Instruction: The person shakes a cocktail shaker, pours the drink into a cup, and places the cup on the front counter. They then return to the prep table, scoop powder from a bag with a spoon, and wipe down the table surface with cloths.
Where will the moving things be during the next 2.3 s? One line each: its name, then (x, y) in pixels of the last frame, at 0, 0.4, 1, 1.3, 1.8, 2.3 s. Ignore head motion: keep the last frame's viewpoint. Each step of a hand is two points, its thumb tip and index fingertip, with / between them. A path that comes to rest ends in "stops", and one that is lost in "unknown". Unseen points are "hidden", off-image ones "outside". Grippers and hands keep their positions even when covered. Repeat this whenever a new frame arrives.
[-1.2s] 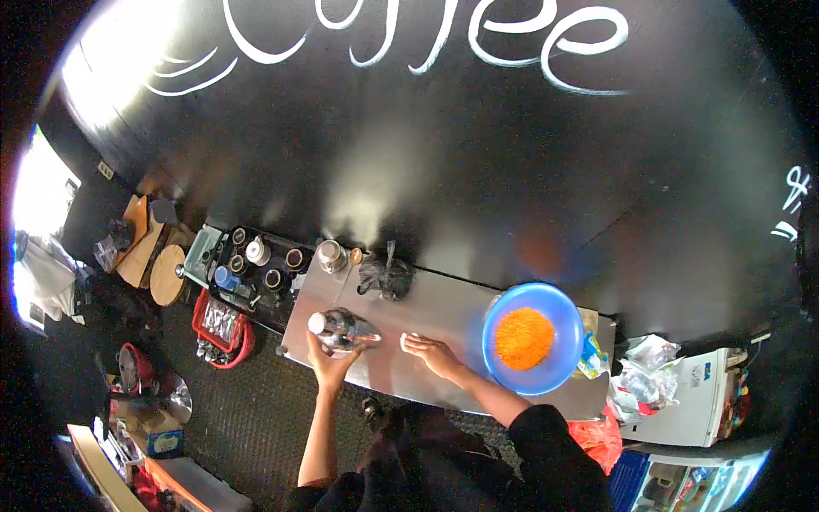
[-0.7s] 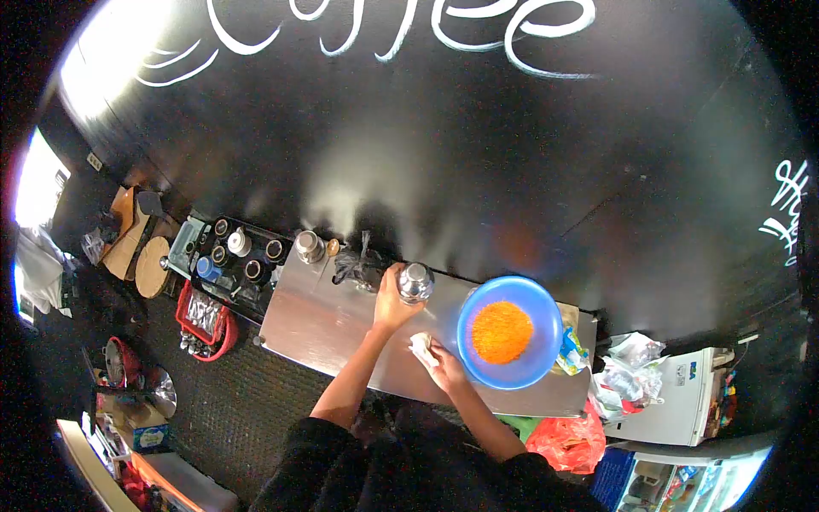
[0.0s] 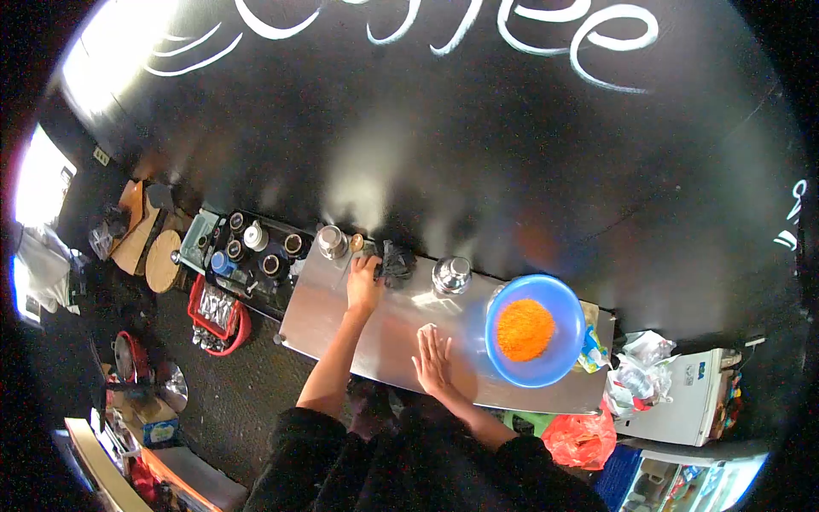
black plastic bag: (392, 265) (337, 268) (273, 291) (266, 295) (272, 297) (275, 304)
small white wiping cloth: (426, 333) (373, 313) (357, 267) (382, 308) (351, 325) (368, 311)
left hand: (385, 278)/(381, 258) (308, 280)/(305, 263) (249, 302)/(246, 291) (247, 304)/(243, 295) (253, 304)/(249, 294) (257, 313)/(253, 300)
right hand: (412, 358)/(421, 330) (357, 342)/(372, 310) (350, 290)/(358, 264) (366, 324)/(380, 305) (360, 339)/(344, 325) (370, 318)/(367, 307)

